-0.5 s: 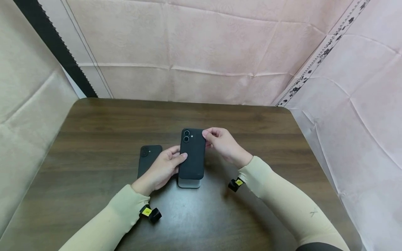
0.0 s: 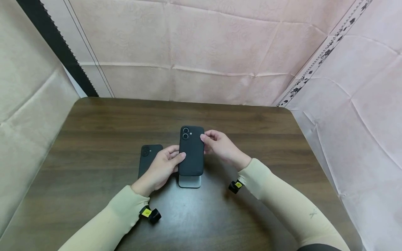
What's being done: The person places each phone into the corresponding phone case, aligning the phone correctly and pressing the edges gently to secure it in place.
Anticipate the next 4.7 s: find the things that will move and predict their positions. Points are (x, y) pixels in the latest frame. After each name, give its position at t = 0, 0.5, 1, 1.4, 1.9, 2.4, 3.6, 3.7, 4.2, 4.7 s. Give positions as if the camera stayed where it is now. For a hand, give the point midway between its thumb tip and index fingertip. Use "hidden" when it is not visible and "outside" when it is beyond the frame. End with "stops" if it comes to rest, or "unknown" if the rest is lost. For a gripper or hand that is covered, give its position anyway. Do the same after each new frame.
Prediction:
phone in black case: (192, 151) (187, 145) (188, 146) (185, 143) (185, 143) (184, 142) (185, 137) stops
left hand: (185, 150) (181, 146) (181, 145) (178, 144) (178, 143) (177, 143) (181, 146) stops
right hand: (199, 138) (195, 150) (194, 152) (193, 159) (193, 160) (192, 160) (194, 158) (194, 158) (194, 155) (193, 155)

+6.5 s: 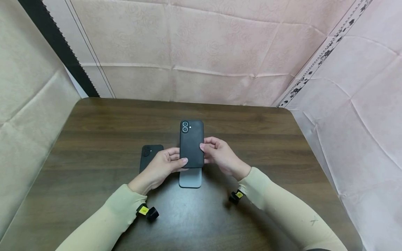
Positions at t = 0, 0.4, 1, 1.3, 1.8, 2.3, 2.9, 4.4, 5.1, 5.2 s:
phone in black case: (192, 144) (187, 137) (187, 139) (187, 139) (194, 145) (197, 149) (195, 152) (193, 160) (198, 155) (200, 157)
left hand: (187, 156) (184, 149) (183, 150) (183, 150) (188, 156) (191, 161) (189, 153) (184, 139) (191, 141) (192, 142)
right hand: (198, 145) (196, 151) (195, 157) (195, 156) (199, 143) (203, 139) (201, 143) (197, 148) (204, 136) (204, 135)

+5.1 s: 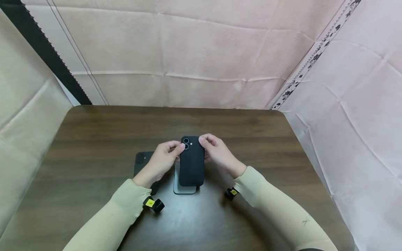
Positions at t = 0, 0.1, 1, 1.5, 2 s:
phone in black case: (192, 161) (193, 162) (190, 148) (192, 149) hidden

